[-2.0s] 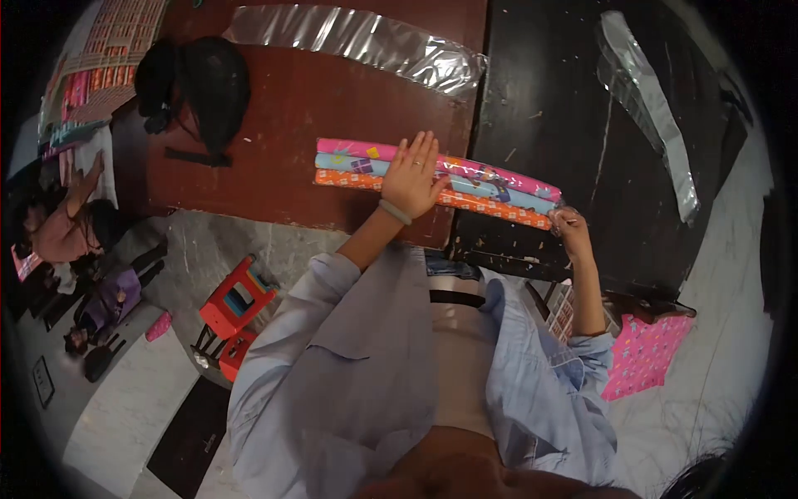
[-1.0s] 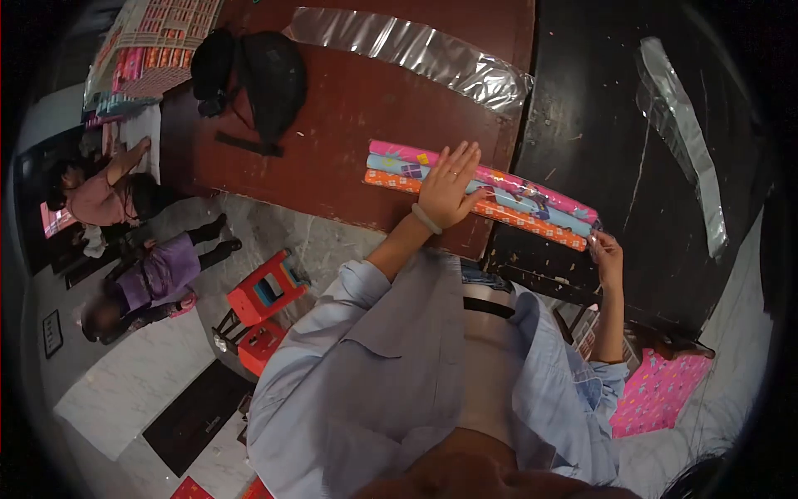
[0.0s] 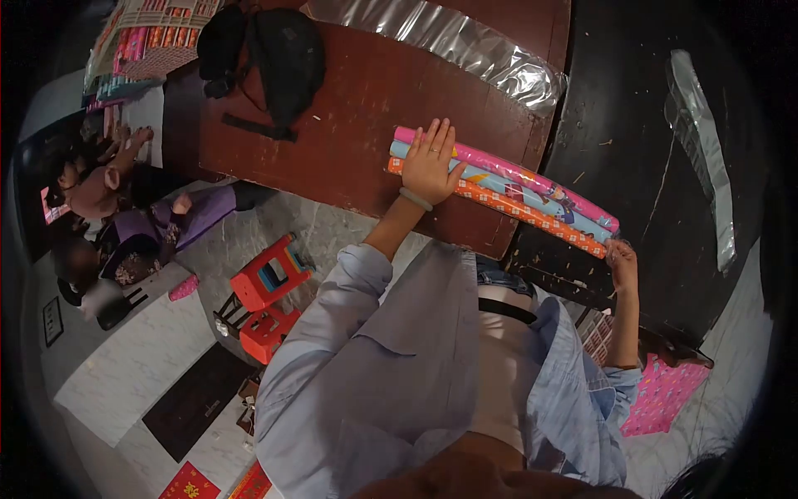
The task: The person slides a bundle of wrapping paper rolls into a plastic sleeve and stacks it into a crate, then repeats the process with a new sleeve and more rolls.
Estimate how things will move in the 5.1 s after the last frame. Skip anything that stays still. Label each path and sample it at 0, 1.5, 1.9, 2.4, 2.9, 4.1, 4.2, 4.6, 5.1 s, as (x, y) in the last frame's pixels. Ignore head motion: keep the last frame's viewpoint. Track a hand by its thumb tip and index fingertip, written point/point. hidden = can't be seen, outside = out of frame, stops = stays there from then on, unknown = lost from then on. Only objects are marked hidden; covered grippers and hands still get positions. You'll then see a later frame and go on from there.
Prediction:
wrapping paper rolls in clear plastic sleeve: (505, 186) (517, 194) (514, 193) (507, 190) (508, 191) (519, 196) (518, 196) (516, 195) (513, 190)
left hand: (463, 162)/(451, 129) (504, 185)/(507, 151) stops
right hand: (609, 243)/(605, 244) (608, 260)/(604, 258) (602, 260)/(599, 260) (601, 253)/(605, 266) (600, 254)/(606, 266) (594, 262)/(594, 258) (595, 261)/(594, 258) (600, 254)/(596, 261) (606, 266)/(602, 265)

